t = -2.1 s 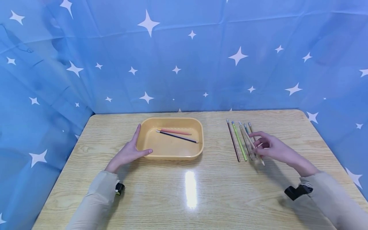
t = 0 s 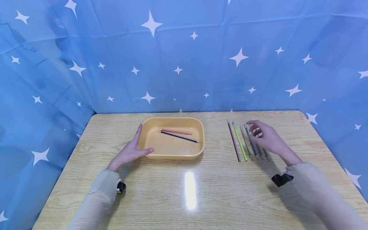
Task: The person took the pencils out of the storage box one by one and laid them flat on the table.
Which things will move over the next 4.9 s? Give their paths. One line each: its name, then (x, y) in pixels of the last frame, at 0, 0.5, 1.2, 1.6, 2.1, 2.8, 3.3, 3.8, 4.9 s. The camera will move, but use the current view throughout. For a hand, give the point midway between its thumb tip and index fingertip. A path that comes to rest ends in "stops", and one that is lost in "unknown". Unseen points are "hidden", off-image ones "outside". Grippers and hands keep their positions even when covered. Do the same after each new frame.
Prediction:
right hand: (252, 129) (227, 130) (203, 136) (193, 138) (186, 138) (180, 137) (180, 136) (182, 136) (179, 137)

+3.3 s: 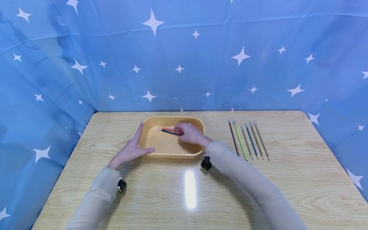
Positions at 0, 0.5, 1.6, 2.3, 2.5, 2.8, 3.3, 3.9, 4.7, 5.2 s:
dark blue pencil: (178, 135) (179, 135) (175, 134) (179, 130) (181, 130) (190, 129) (211, 133) (230, 139) (261, 142) (270, 142)
right hand: (181, 135) (182, 135) (180, 137) (181, 130) (184, 128) (193, 128) (213, 132) (233, 136) (265, 138) (273, 139)

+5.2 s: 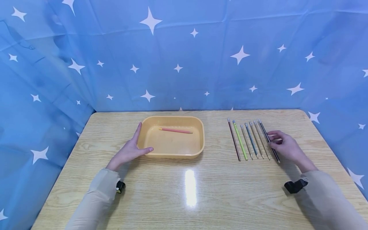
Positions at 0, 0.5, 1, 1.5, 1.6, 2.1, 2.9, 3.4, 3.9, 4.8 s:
right hand: (273, 139) (271, 139) (267, 132) (244, 131) (241, 131) (223, 131) (199, 130) (189, 131) (183, 132) (179, 130)

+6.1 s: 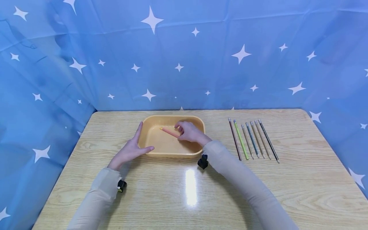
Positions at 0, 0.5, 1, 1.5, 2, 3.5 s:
pink pencil: (175, 135) (175, 136) (174, 134) (177, 129) (187, 126) (227, 137)
right hand: (180, 134) (179, 135) (178, 135) (182, 131) (192, 128) (231, 137)

